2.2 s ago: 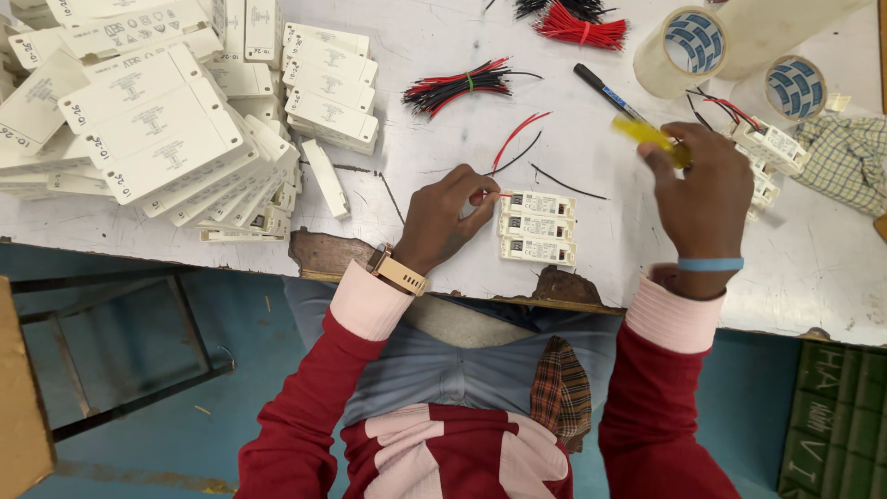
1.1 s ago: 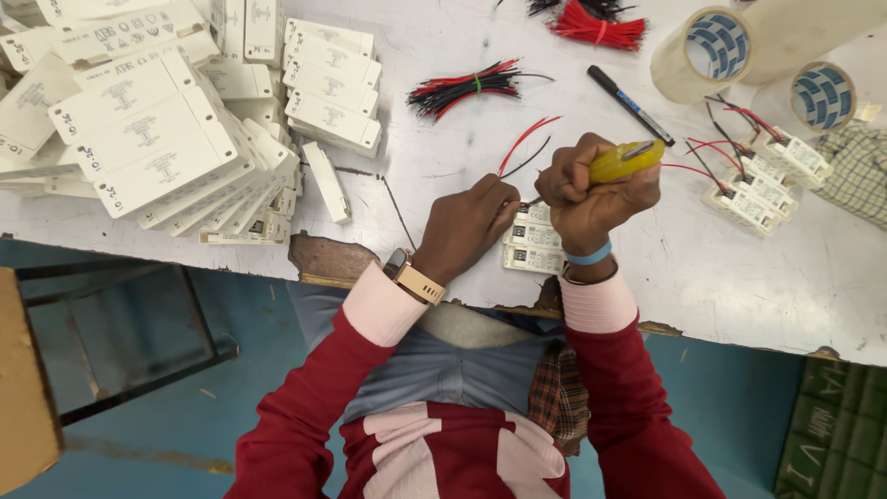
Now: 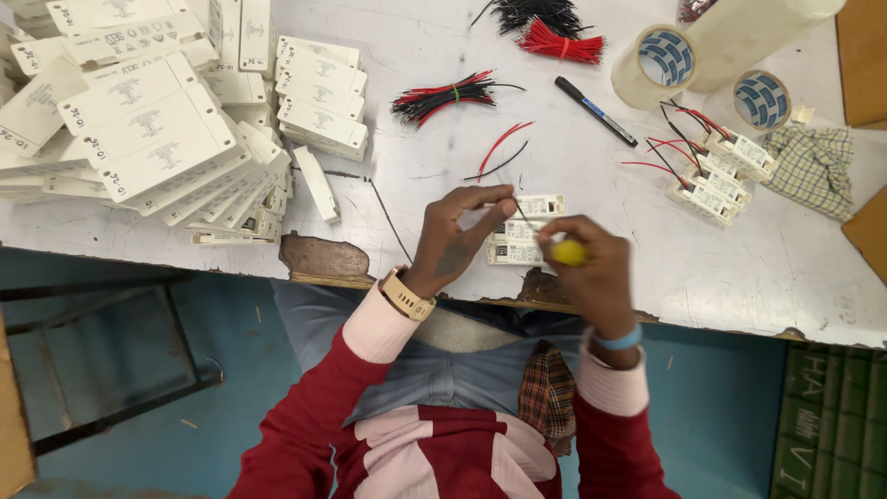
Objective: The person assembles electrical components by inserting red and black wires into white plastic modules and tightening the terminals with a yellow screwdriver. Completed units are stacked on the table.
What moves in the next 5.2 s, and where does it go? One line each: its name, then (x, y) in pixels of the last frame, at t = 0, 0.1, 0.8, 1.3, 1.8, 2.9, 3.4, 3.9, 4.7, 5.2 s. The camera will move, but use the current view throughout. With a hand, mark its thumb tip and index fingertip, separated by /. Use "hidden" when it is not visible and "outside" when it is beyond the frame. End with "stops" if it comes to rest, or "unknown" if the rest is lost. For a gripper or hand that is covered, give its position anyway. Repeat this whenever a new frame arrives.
yellow screwdriver: (557, 245) (533, 243) (598, 168) (579, 164) (577, 174) (583, 225) (704, 279) (770, 212) (743, 233) (690, 240)
white plastic module: (535, 205) (535, 205) (535, 205) (535, 205) (535, 205) (537, 212) (675, 238) (738, 175) (726, 166) (726, 166)
short red wire: (478, 208) (478, 208) (478, 208) (478, 208) hidden (501, 208) (637, 204) (690, 149) hidden hidden
short black wire: (514, 198) (515, 199) (492, 203) (493, 200) (494, 206) (491, 205) (628, 196) (671, 146) hidden hidden
left hand: (510, 209)/(509, 192) (510, 203)/(515, 191) (492, 213)/(487, 210) (489, 214)/(483, 210) (495, 210)/(487, 206) (482, 207)/(467, 214) (472, 217)/(467, 213) stops
right hand: (542, 237)/(546, 230) (517, 240)/(524, 230) (635, 130)/(588, 176) (603, 128)/(570, 175) (584, 147)/(560, 185) (541, 211)/(548, 198) (666, 254)/(692, 238) (730, 188)/(766, 172) (709, 209)/(752, 198) (667, 216)/(691, 208)

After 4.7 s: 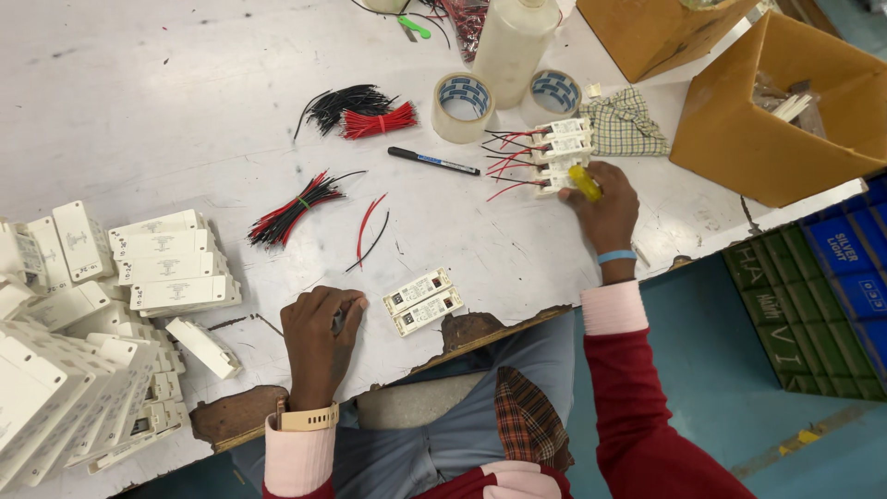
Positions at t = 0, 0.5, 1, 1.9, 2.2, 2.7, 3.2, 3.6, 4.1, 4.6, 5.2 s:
yellow screwdriver: (596, 198) (556, 227) (492, 269) (437, 239) (398, 254) (396, 264) (400, 269) (471, 248) (471, 259) (418, 263) (397, 282)
short red wire: (364, 223) (364, 223) (363, 211) (350, 325) (351, 325) (354, 324) (361, 321) (346, 327) (346, 327) (346, 327) hidden
short black wire: (373, 245) (373, 245) (373, 245) (373, 245) (373, 245) (373, 245) (373, 245) (369, 237) (350, 239) (362, 322) hidden
left hand: (365, 302)/(359, 299) (359, 305)/(355, 302) (357, 220)/(349, 222) (358, 318)/(353, 315) (366, 317)/(354, 316) (373, 319)/(361, 315) (377, 311)/(368, 311) (359, 261)/(350, 259) (340, 265)/(334, 259) (363, 326)/(355, 324) (370, 323)/(358, 322)
right hand: (560, 192)/(586, 168) (528, 216)/(543, 201) (462, 260)/(469, 247) (495, 193)/(447, 253) (434, 203)/(414, 267) (428, 223)/(410, 281) (436, 224)/(414, 284) (546, 210)/(478, 262) (535, 225)/(477, 271) (468, 224)/(427, 275) (432, 249)/(413, 298)

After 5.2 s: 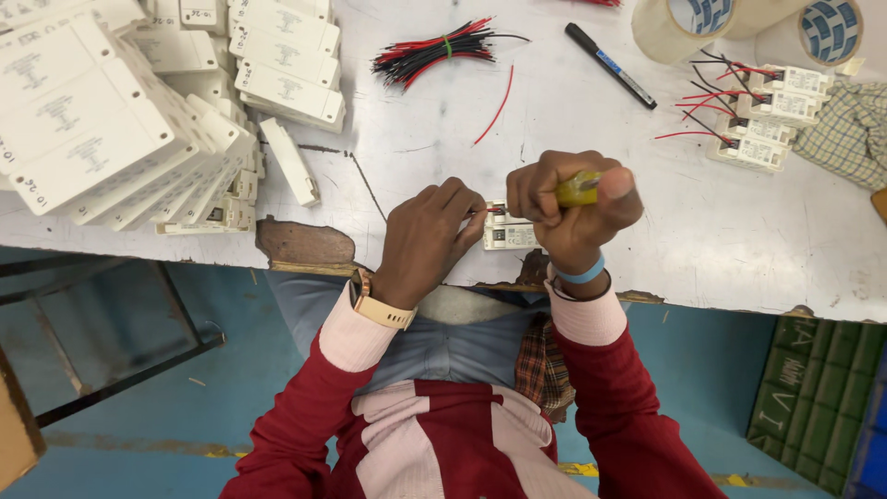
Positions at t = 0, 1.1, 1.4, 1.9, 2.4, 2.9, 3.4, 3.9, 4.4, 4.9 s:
yellow screwdriver: (565, 193) (589, 199) (657, 233) (774, 244) (792, 161) (670, 213) (583, 238) (589, 182) (742, 73) (640, 58)
white plastic module: (510, 212) (529, 216) (623, 215) (745, 214) (747, 155) stops
white plastic module: (516, 237) (516, 237) (516, 237) (547, 237) (547, 231) (545, 225) (545, 213) (549, 159) (548, 138) (548, 138)
short red wire: hidden (480, 201) (556, 198) (679, 197) (686, 134) stops
short black wire: hidden (483, 200) (562, 195) (686, 195) (702, 125) stops
short red wire: (500, 108) (500, 108) (500, 108) (500, 108) (500, 108) (500, 108) (502, 86) (512, 124) (508, 127) (504, 129)
left hand: (484, 216)/(475, 209) (478, 220)/(482, 207) (485, 220)/(501, 195) (523, 252)/(524, 214) (524, 246)/(523, 209) (524, 240)/(521, 204) (510, 99)/(487, 82) (509, 127)/(504, 119) (506, 134)/(508, 123) (507, 134)/(506, 127)
right hand: (652, 179)/(562, 217) (528, 200)/(566, 199) (618, 212)/(628, 198) (730, 230)/(766, 199) (756, 145)/(801, 126) (627, 202)/(657, 187) (544, 228)/(555, 201) (547, 179)/(558, 146) (854, 25)/(725, 79) outside/(640, 61)

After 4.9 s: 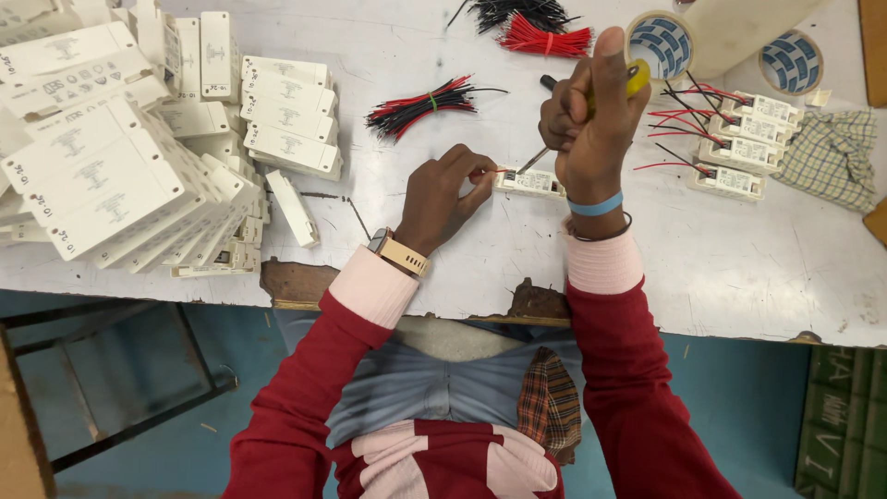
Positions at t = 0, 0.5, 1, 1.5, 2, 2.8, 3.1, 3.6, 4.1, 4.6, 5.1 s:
yellow screwdriver: (593, 108) (575, 113) (567, 111) (582, 103) (516, 79) (552, 93) (543, 180) (549, 163) (629, 180) (570, 170) (547, 182)
white plastic module: (531, 182) (531, 182) (531, 182) (531, 182) (531, 182) (531, 182) (531, 185) (518, 175) (507, 216) stops
short red wire: (488, 172) (489, 170) (494, 170) (478, 175) (462, 181) (462, 181) (468, 183) (478, 186) (474, 211) stops
short black wire: hidden hidden hidden hidden (471, 82) (522, 95) (513, 181) (473, 182) (471, 207) (474, 207) (476, 211)
left hand: (491, 177)/(490, 170) (491, 174)/(488, 169) (498, 176)/(493, 171) (504, 175)/(499, 173) (430, 110)/(427, 84) (414, 107)/(426, 78) (490, 177)/(508, 154) (448, 209)/(466, 185) (475, 215)/(469, 211) stops
right hand: (624, 43)/(596, 109) (594, 45)/(577, 111) (562, 58)/(563, 118) (588, 47)/(581, 106) (487, 77)/(490, 60) (542, 104)/(550, 94) (513, 188)/(524, 174) (520, 170)/(523, 151) (612, 145)/(610, 177) (593, 118)/(572, 173) (539, 139)/(544, 190)

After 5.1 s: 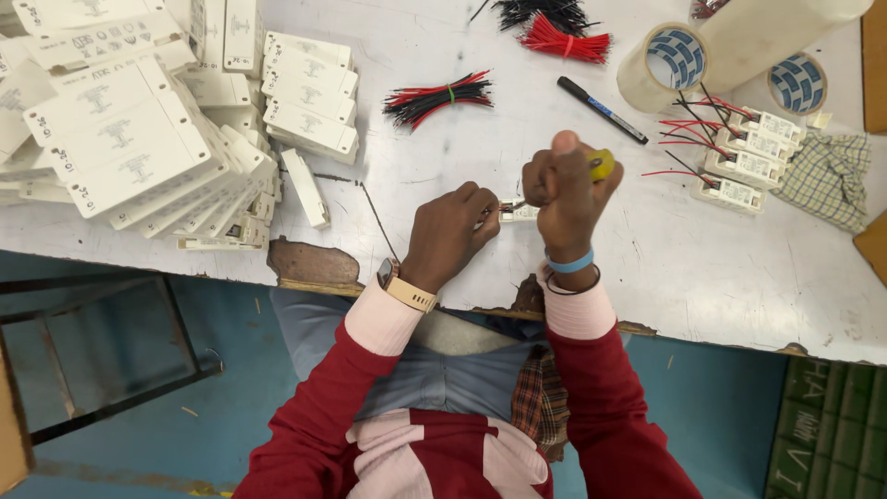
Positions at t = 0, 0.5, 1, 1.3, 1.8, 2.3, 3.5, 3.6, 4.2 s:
yellow screwdriver: (572, 179) (606, 205) (650, 279) (779, 245) (756, 222) (668, 185) (592, 217) (599, 269) (601, 277)
white plastic module: (524, 212) (524, 212) (616, 254) (743, 208) (733, 190) (743, 184) stops
stack of white modules: hidden hidden hidden hidden hidden hidden (555, 158) (598, 199) (540, 225)
short red wire: (493, 208) (493, 208) (552, 240) (678, 182) (670, 175) hidden hidden hidden hidden
short black wire: (495, 209) (494, 203) (555, 236) (686, 173) (678, 166) hidden hidden hidden hidden
left hand: (495, 217)/(491, 209) (497, 216)/(492, 205) (481, 224)/(478, 216) (486, 222)/(482, 217) (491, 220)/(485, 214) (493, 223)/(487, 217) (486, 206)/(473, 167) (524, 261)/(486, 173) (522, 281)/(552, 167)
right hand: (569, 137)/(567, 188) (602, 175)/(562, 206) (619, 268)/(632, 241) (736, 228)/(774, 206) (721, 206)/(759, 182) (630, 174)/(651, 154) (597, 209)/(566, 129) (670, 230)/(599, 190) (566, 259)/(574, 230)

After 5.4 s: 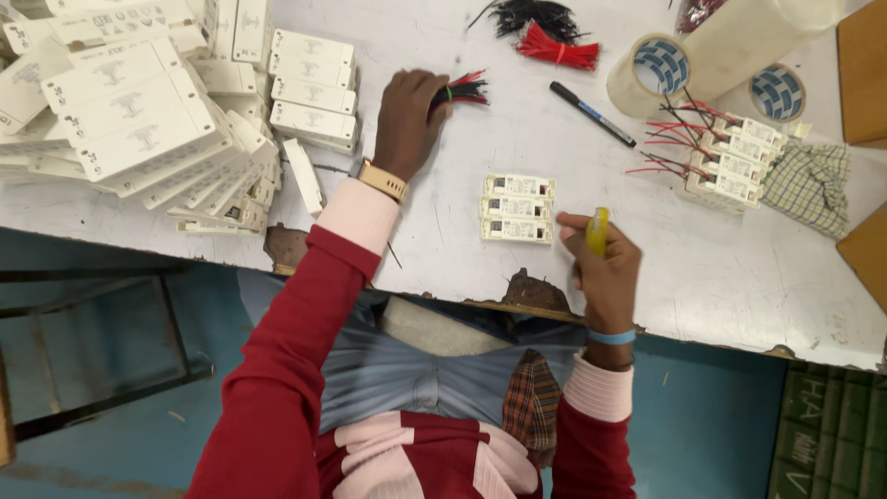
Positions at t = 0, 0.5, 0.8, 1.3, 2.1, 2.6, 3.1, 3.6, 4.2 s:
yellow screwdriver: (593, 247) (519, 95) (539, 98) (612, 130) (581, 136) (608, 133) (570, 128) (571, 126) (572, 119)
red and black wire bundle: (446, 93) (454, 106) (459, 107) (440, 96) stops
few loose red wires: hidden hidden (498, 107) (541, 120) (472, 146) (458, 149) stops
left hand: (450, 106)/(447, 76) (455, 119)/(456, 93) (457, 122)/(457, 91) (436, 97)/(428, 64) (474, 139)/(471, 134) (485, 174)/(485, 165) (492, 179)/(486, 177) (496, 185)/(491, 182) (499, 187)/(492, 186)
right hand: (563, 229)/(564, 214) (484, 101)/(494, 90) (504, 107)/(512, 109) (575, 136)/(579, 138) (538, 141)/(548, 128) (680, 83)/(618, 134) (598, 67)/(575, 123) (580, 75)/(575, 131) (581, 66)/(573, 122)

